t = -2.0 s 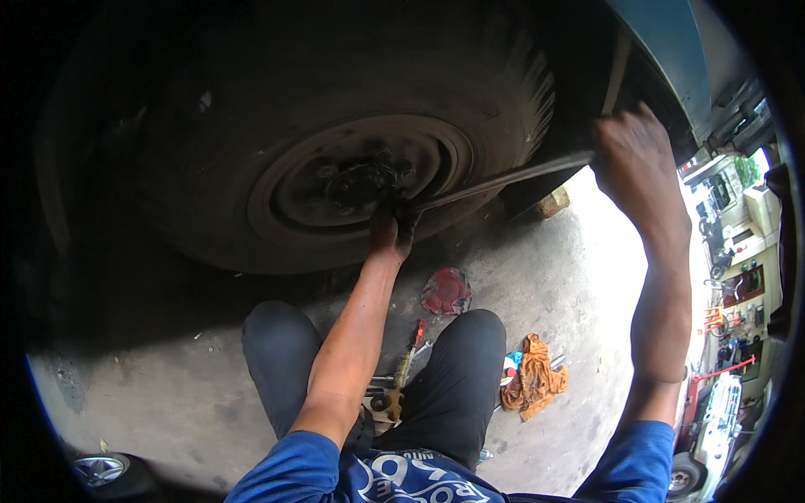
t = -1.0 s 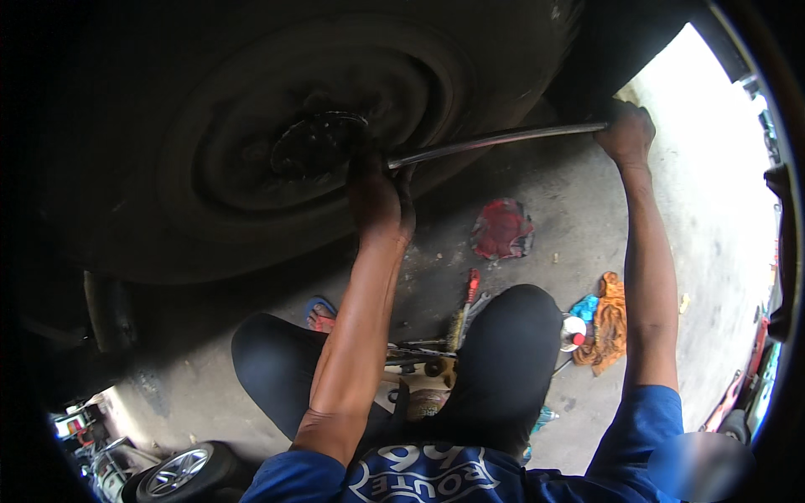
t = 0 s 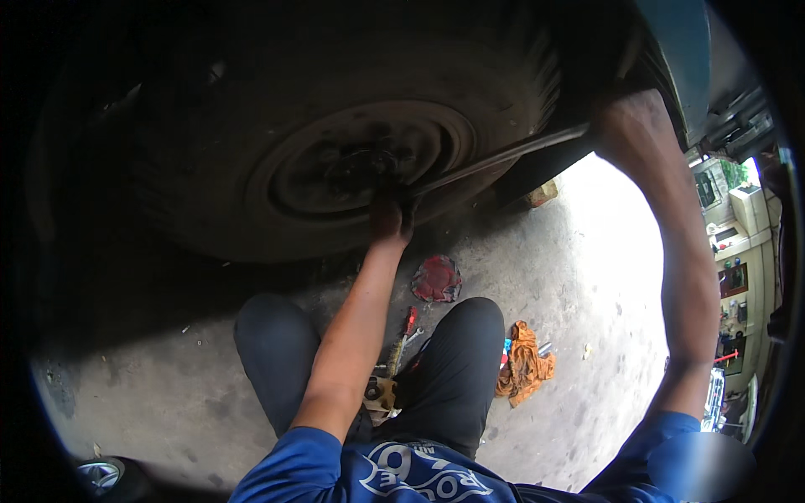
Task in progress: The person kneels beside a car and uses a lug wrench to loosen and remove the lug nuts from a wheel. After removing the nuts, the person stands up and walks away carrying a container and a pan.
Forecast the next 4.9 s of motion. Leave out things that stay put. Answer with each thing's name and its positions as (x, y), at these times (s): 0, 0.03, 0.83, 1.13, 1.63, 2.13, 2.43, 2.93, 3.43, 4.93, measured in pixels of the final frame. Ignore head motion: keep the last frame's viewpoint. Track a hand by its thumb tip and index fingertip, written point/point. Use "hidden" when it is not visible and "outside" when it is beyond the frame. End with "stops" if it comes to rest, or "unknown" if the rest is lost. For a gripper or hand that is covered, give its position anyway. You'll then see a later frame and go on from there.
long steel lug wrench: (503, 156) (504, 154) (488, 189) (489, 188) (474, 201) (456, 210) (471, 205) (498, 175) (469, 204) (473, 192)
left hand: (391, 178)/(396, 174) (391, 178)/(396, 173) (394, 182)/(382, 172) (391, 177)/(380, 169) (395, 190)/(383, 172) (394, 179)/(379, 169) (392, 185)/(382, 179) (393, 179)/(390, 172) (393, 174)/(384, 167) (379, 182)/(376, 176)
right hand: (613, 130)/(609, 127) (609, 127)/(605, 124) (559, 185)/(548, 179) (555, 189)/(551, 179) (524, 211)/(519, 202) (490, 231)/(495, 225) (528, 215)/(531, 209) (583, 174)/(584, 160) (512, 219)/(510, 207) (539, 198)/(544, 189)

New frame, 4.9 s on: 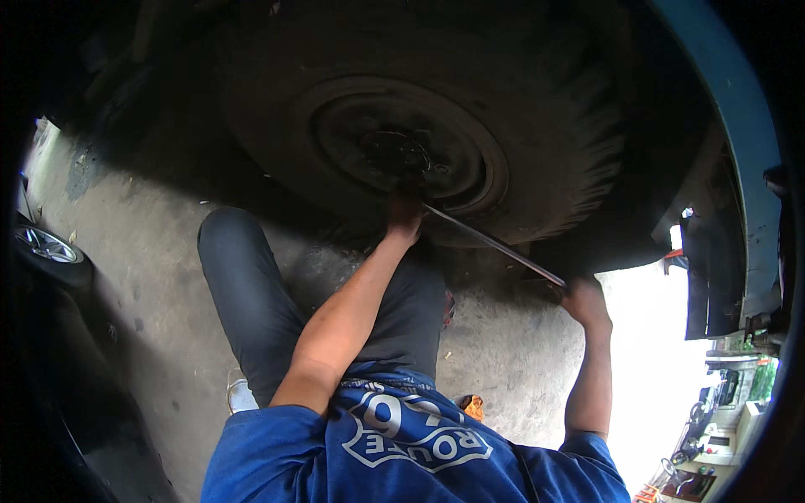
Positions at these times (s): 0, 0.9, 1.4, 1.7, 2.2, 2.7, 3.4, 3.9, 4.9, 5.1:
long steel lug wrench: (496, 244) (504, 245) (495, 250) (491, 251) (491, 252) (483, 249) (492, 243) (477, 249) (467, 246) (480, 251)
right hand: (558, 290)/(570, 285) (563, 288)/(569, 283) (541, 293)/(547, 293) (537, 293)/(542, 293) (534, 294)/(535, 285) (524, 287)/(528, 276) (562, 285)/(568, 275) (521, 287)/(527, 277) (505, 278)/(508, 276) (537, 288)/(543, 281)

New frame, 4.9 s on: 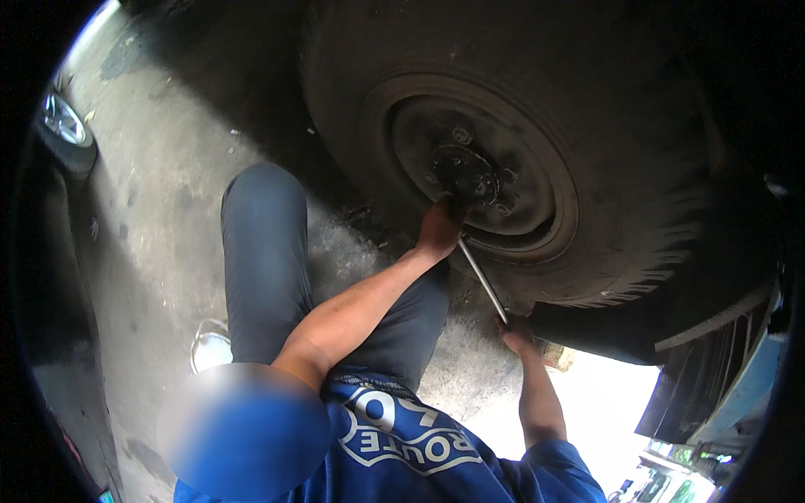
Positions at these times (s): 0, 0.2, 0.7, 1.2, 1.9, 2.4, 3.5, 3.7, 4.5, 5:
long steel lug wrench: (484, 282) (497, 293) (520, 291) (533, 296) (539, 293) (532, 293) (508, 278) (514, 281) (487, 280) (475, 281)
left hand: (463, 210)/(460, 207) (462, 216)/(460, 210) (466, 210)/(468, 208) (470, 213)/(473, 204) (479, 217)/(481, 212) (479, 224)/(478, 218) (448, 197)/(450, 193) (449, 196)/(449, 195) stops
right hand: (503, 322)/(506, 320) (531, 345)/(538, 339) (569, 357)/(579, 345) (592, 374)/(605, 367) (590, 345)/(603, 347) (584, 351)/(593, 340) (565, 344)/(575, 332) (566, 348)/(576, 333) (516, 333)/(524, 329) (497, 330)/(499, 326)

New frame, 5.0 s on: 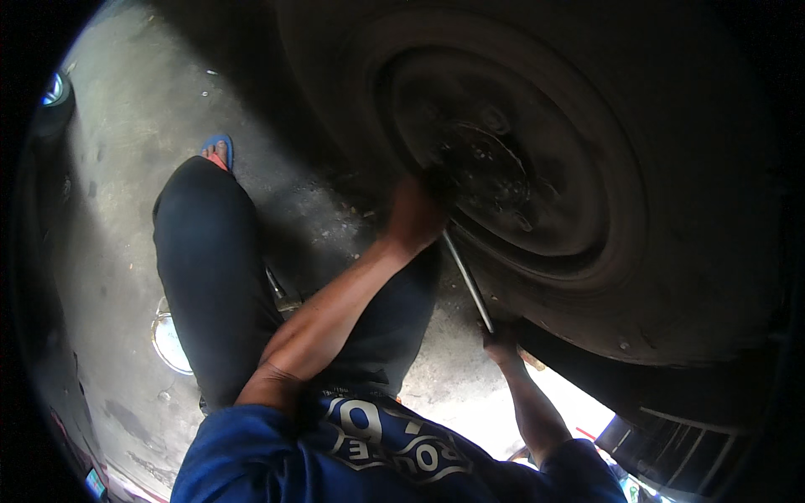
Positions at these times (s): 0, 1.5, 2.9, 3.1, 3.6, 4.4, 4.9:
long steel lug wrench: (468, 279) (489, 293) (456, 282) (483, 296) (512, 318) (525, 306) (515, 301)
left hand: (451, 185)/(449, 178) (448, 135)/(449, 139) (438, 139)/(434, 141) (442, 136)/(444, 140) (443, 145)/(459, 137) (448, 145)/(462, 143) (451, 144)/(460, 144)
right hand: (482, 329)/(485, 324) (506, 372)/(520, 368) (461, 336)/(470, 341) (499, 372)/(511, 376) (543, 439)/(564, 434) (563, 404)/(580, 405) (549, 391)/(559, 395)

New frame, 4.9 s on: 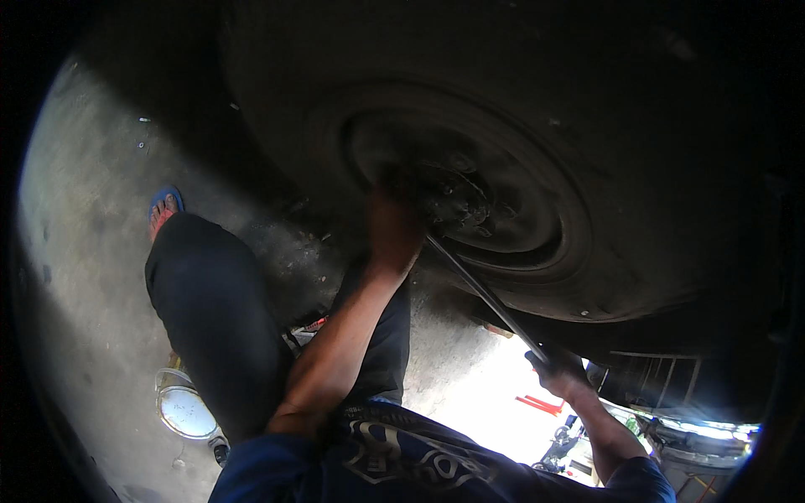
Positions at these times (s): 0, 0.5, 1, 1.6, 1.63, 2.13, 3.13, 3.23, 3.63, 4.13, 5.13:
long steel lug wrench: (487, 296) (468, 277) (472, 266) (454, 266) (450, 267) (444, 265) (473, 289) (478, 288) (493, 279) (490, 284) (471, 286)
left hand: (412, 175)/(417, 170) (408, 176)/(419, 170) (425, 177)/(436, 162) (427, 187)/(429, 167) (426, 189)/(429, 169) (434, 179)/(425, 161) (454, 202)/(450, 187) (453, 197)/(452, 183) (455, 194)/(452, 177) (471, 209)/(456, 186) (475, 210)/(451, 187)
right hand: (529, 358)/(538, 358) (542, 374)/(551, 378) (557, 371)/(561, 364) (520, 347)/(525, 332) (509, 345)/(515, 328) (478, 326)/(485, 322) (517, 368)/(522, 369) (527, 372)/(532, 372) (542, 365)/(551, 359) (514, 354)/(516, 351) (495, 335)/(499, 323)

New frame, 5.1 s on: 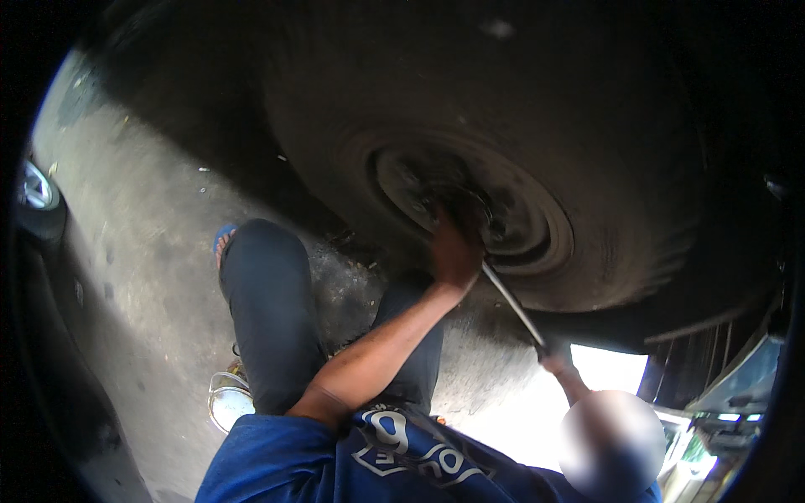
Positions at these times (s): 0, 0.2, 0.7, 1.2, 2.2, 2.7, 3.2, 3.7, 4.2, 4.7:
long steel lug wrench: (512, 302) (524, 304) (508, 291) (439, 417) outside (372, 443) stops
white cut-open plastic oil pan: (551, 342) (551, 342) (551, 342) (551, 342) (551, 342) (551, 342) (551, 342) (552, 341) (544, 350) (544, 442)
dark teal cylindrical container: hidden hidden hidden hidden (578, 317) (578, 317) (578, 317) (574, 320) (568, 311) (556, 373)
left hand: (479, 214)/(459, 200) (482, 220)/(463, 206) (409, 240)/(372, 224) (128, 431)/(119, 419) (132, 454)/(122, 425) outside (526, 405)/(523, 388) (574, 314)/(576, 304) (564, 308)/(568, 298) (561, 367)/(561, 354)
right hand: (533, 343)/(536, 331) (538, 342)/(546, 332) (544, 344)/(551, 347) (487, 485)/(484, 479) outside outside (506, 500)/(496, 502) (548, 353)/(536, 355) (533, 366)/(527, 365) (532, 456)/(527, 455)

